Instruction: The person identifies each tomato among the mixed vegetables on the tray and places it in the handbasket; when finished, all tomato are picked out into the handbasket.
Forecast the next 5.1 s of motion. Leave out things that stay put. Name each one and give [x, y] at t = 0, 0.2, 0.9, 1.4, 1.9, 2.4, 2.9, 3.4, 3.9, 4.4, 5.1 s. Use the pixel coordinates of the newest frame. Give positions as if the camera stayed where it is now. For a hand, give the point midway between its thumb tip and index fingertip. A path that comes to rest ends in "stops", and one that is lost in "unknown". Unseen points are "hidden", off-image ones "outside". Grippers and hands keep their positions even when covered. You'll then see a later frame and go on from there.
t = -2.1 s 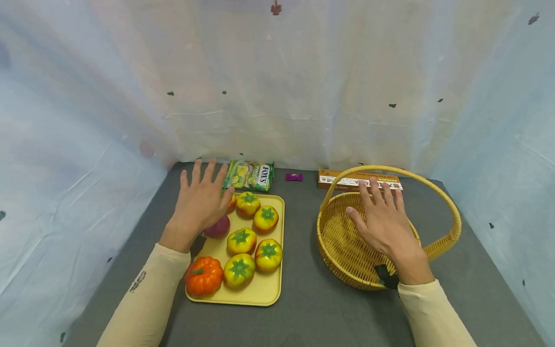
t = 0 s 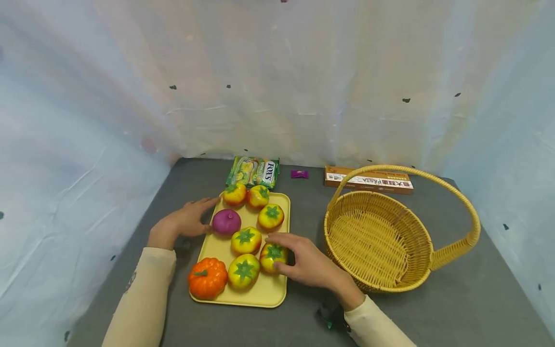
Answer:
yellow-red tomato: [273, 257] [274, 255] [271, 257] [302, 254] [379, 255] [362, 246] [344, 240] [346, 248] [337, 249] stops
right hand: [266, 252] [267, 253] [267, 257] [298, 255] [377, 254] [361, 245] [342, 240] [344, 237] [313, 216] [267, 199] [272, 214]

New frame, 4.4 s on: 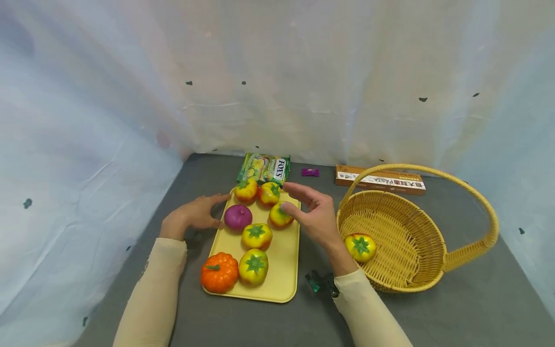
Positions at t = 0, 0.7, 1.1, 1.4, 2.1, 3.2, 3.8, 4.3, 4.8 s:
yellow-red tomato: [280, 216] [281, 215] [279, 214] [279, 209] [354, 247] [366, 254] [364, 252] stops
right hand: [280, 196] [283, 211] [278, 215] [278, 210] [357, 246] [364, 255] [364, 247] [325, 249] [268, 261]

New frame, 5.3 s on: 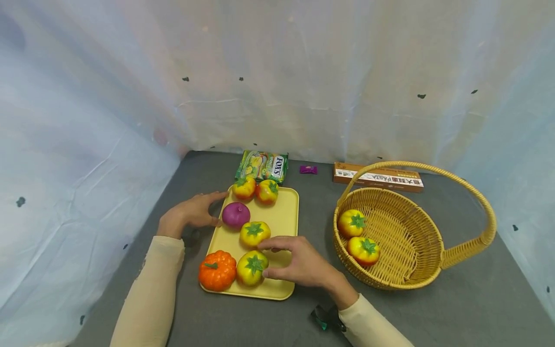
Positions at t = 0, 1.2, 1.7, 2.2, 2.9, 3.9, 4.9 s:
yellow-red tomato: [251, 268] [289, 274] [359, 272] [405, 267] [380, 262] [370, 255] [368, 253]
right hand: [254, 264] [287, 272] [361, 268] [405, 264] [379, 258] [367, 246] [290, 235]

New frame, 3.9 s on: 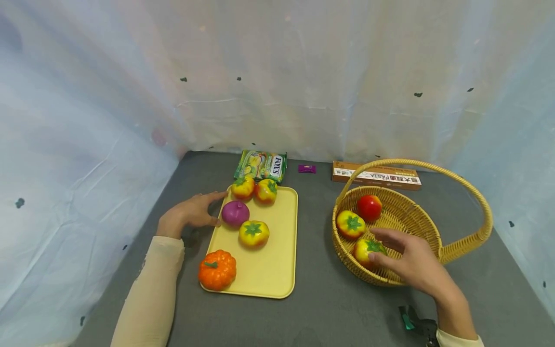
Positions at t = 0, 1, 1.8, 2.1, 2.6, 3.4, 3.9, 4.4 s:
yellow-red tomato: [369, 253] [349, 222] stops
yellow-red tomato: [254, 233] [254, 233] [253, 234] [254, 234] [272, 244] [400, 261] [384, 261] [363, 249]
right hand: [366, 244] [290, 234] [253, 230] [249, 234] [270, 243] [395, 256] [380, 257] [360, 250]

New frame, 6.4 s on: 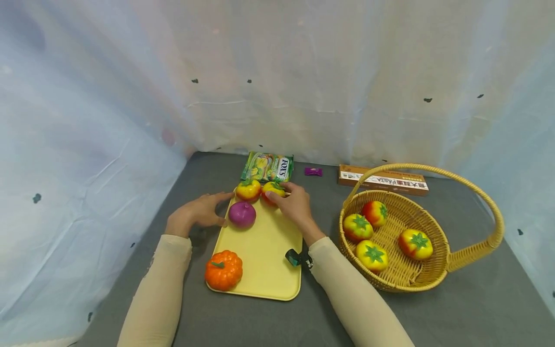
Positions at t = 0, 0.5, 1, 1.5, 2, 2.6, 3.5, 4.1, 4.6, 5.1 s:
yellow-red tomato: [273, 192] [278, 202] [344, 236] [411, 264] [388, 264] [383, 263] stops
yellow-red tomato: [248, 191] [248, 191] [248, 191] [248, 191] [248, 191] [248, 191] [248, 191] [247, 192] [250, 186] [270, 203]
right hand: [270, 189] [275, 199] [343, 235] [406, 260] [384, 262] [378, 252] [274, 187] [247, 182] [247, 185] [270, 201]

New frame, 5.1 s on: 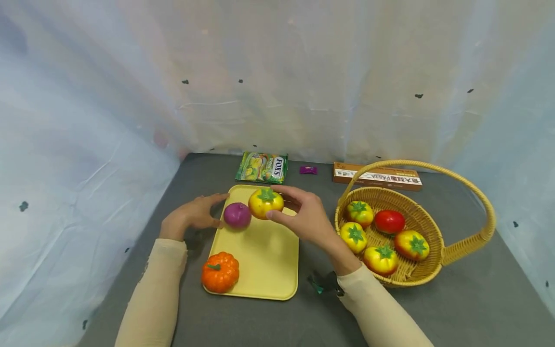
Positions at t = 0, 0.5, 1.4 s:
yellow-red tomato: [265, 203] [353, 229] [381, 234]
right hand: [265, 201] [352, 229] [379, 234]

